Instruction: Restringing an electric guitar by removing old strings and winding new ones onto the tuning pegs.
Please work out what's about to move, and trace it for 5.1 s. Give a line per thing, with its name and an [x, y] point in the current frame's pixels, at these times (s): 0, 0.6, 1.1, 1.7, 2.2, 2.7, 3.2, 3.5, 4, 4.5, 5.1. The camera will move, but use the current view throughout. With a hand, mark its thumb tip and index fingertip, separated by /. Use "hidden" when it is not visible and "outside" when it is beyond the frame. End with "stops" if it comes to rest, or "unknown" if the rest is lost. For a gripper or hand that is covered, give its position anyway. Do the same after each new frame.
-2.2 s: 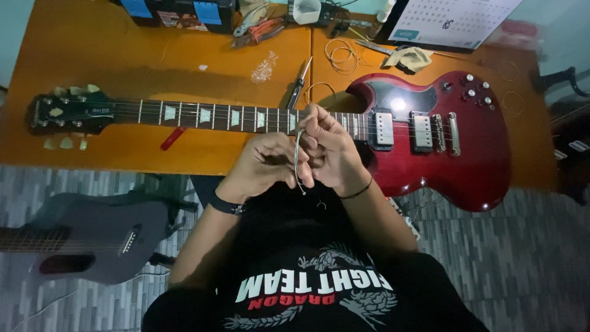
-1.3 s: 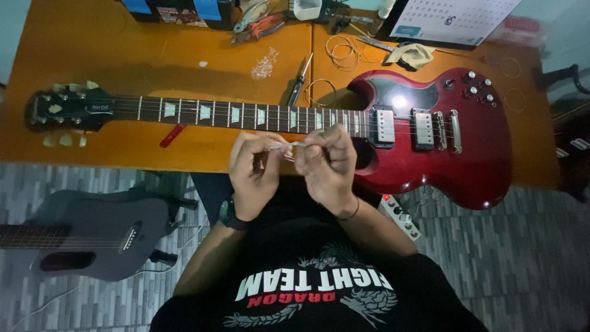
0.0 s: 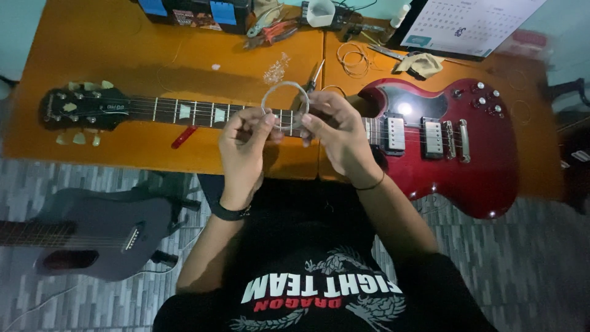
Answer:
coiled silver guitar string: [285, 105] outside outside outside outside hidden hidden hidden hidden hidden hidden
red string winder: [183, 137] [183, 137] [183, 137] [183, 137] [183, 137] [183, 137] [183, 137] [183, 137] [183, 137] [183, 137] [139, 162]
left hand: [270, 116]/[269, 112] [233, 147]/[238, 147] [236, 150]/[238, 152] [234, 149]/[238, 153] [236, 149]/[239, 155] [237, 150]/[236, 157] [248, 154]/[245, 158] [248, 153]/[245, 156] [206, 150]/[210, 148] [118, 146]/[121, 146] [131, 170]/[128, 162]
right hand: [305, 116]/[302, 100] outside outside outside outside [267, 4]/[264, 12] [329, 85]/[330, 87] [346, 96]/[345, 94] [278, 130]/[275, 128] [256, 140]/[252, 137] [237, 144]/[233, 132]

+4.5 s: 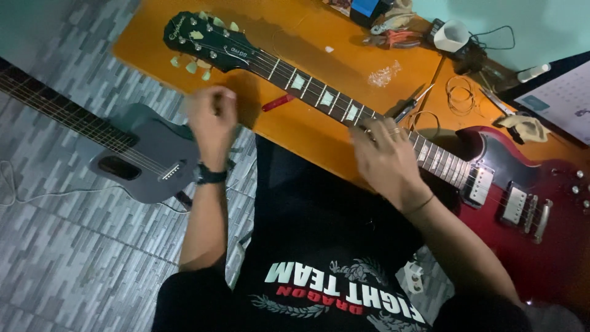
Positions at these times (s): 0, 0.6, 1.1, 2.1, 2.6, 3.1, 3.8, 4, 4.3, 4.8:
red string winder: [277, 102] [233, 111] [180, 83] [180, 69] [174, 69] [190, 78] [183, 74] [192, 77] [188, 79] [193, 79]
left hand: [230, 90]/[228, 91] [226, 116]/[225, 107] [167, 88]/[167, 84] [165, 70]/[161, 74] [165, 66]/[166, 74] [194, 89]/[195, 88] [173, 75]/[174, 74] [194, 89]/[194, 89] [174, 84]/[178, 81] [196, 92]/[198, 92]
right hand: [354, 138]/[351, 133] [334, 134]/[336, 121] [335, 134]/[336, 121] [335, 128]/[326, 103] [335, 130]/[321, 103] stops

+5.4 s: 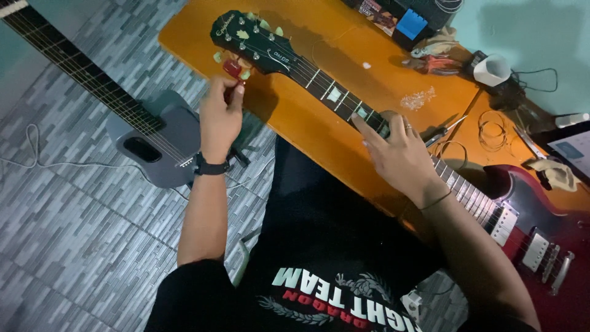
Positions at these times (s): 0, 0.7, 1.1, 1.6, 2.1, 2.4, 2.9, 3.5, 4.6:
left hand: [236, 83]/[235, 83] [235, 84]/[234, 85] [212, 64]/[213, 61] [213, 74]/[218, 77] [229, 83]/[230, 83] [211, 59]/[214, 63] [210, 69]/[212, 67] [209, 70]/[212, 70] [224, 82]/[226, 83]

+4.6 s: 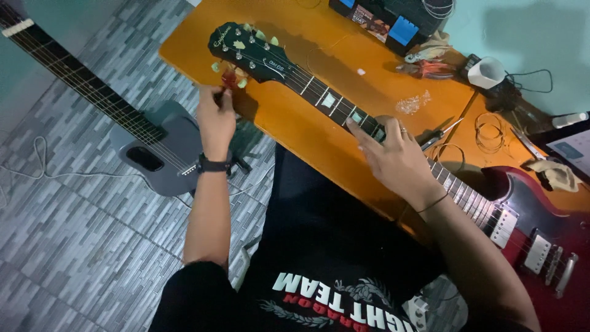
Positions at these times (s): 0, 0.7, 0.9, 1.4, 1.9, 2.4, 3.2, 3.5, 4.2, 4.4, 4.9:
red string winder: [228, 81] [224, 80] [226, 76] [222, 77] [230, 83] [222, 80] [222, 77] [225, 82] [280, 113] [297, 106] [277, 110]
left hand: [221, 91]/[224, 92] [213, 81]/[216, 83] [215, 74]/[215, 75] [205, 77]/[210, 78] [234, 95]/[235, 96] [203, 79]/[206, 80] [206, 77]/[206, 71] [218, 85]/[220, 84] [273, 108]/[268, 105] [292, 105]/[283, 98] [245, 51]/[242, 46]
right hand: [364, 148]/[350, 125] [363, 147]/[349, 126] [362, 147]/[349, 127] [363, 147]/[348, 126] [362, 148]/[349, 124] [363, 148]/[351, 124] [363, 147]/[350, 125] [362, 147]/[349, 125] [362, 148]/[348, 126] [363, 148]/[350, 126] [352, 134]/[348, 119]

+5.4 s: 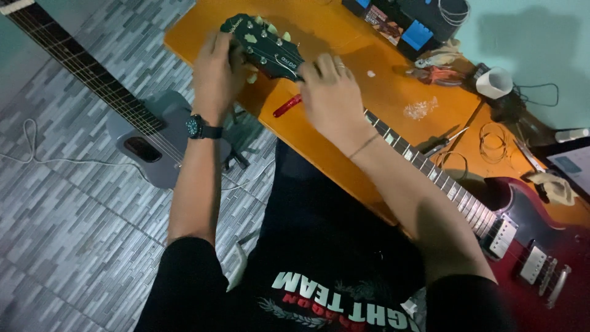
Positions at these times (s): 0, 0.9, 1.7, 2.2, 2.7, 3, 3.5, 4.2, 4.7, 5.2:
thin loose guitar string: hidden [242, 51] [244, 50] [252, 55] [258, 55] [249, 52] [241, 55] [364, 169] [531, 265] [584, 296]
left hand: [235, 50]/[236, 50] [239, 46]/[238, 40] [240, 49]/[243, 46] [251, 64]/[251, 45] [248, 60]/[252, 46] [245, 59]/[248, 47] [241, 56]/[243, 51] [384, 174]/[380, 188] [523, 265]/[522, 259] [570, 287]/[580, 297]
right hand: [302, 84]/[303, 74] [265, 69]/[259, 54] [261, 66]/[257, 63] [296, 78]/[286, 71] [280, 70]/[283, 71] [264, 54]/[262, 51] [274, 53]/[269, 54] [348, 101]/[347, 83] [550, 268]/[552, 260] outside

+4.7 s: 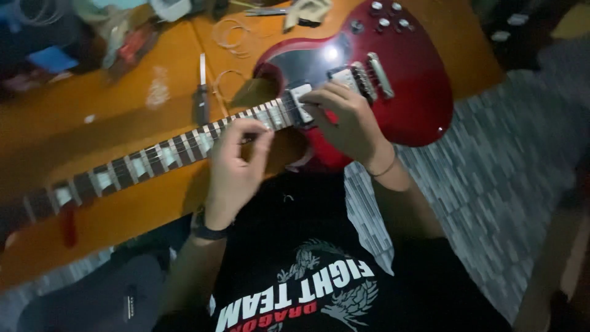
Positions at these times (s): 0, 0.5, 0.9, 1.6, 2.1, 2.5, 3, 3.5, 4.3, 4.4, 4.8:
thin loose guitar string: [273, 129] [371, 86] [370, 92] [381, 92] [403, 92] [397, 100] [382, 89] [410, 94] [380, 96] [380, 99] [390, 87]
left hand: [267, 136]/[267, 131] [359, 90]/[369, 90] [362, 85]/[357, 98] [368, 89]/[365, 95] [368, 89]/[365, 93] [363, 91]/[363, 92] [369, 90]/[367, 91] [364, 93]/[361, 94] [368, 88]/[384, 82] [364, 85]/[374, 73] [362, 99]/[360, 89]
right hand: [306, 107]/[298, 102] [399, 92]/[393, 83] [390, 95]/[384, 88] [383, 96]/[381, 87] [422, 106]/[420, 92] [421, 105]/[415, 98] [380, 100]/[377, 74] [439, 112]/[453, 102] [382, 99]/[379, 98] [379, 99]/[381, 100] [402, 88]/[404, 93]

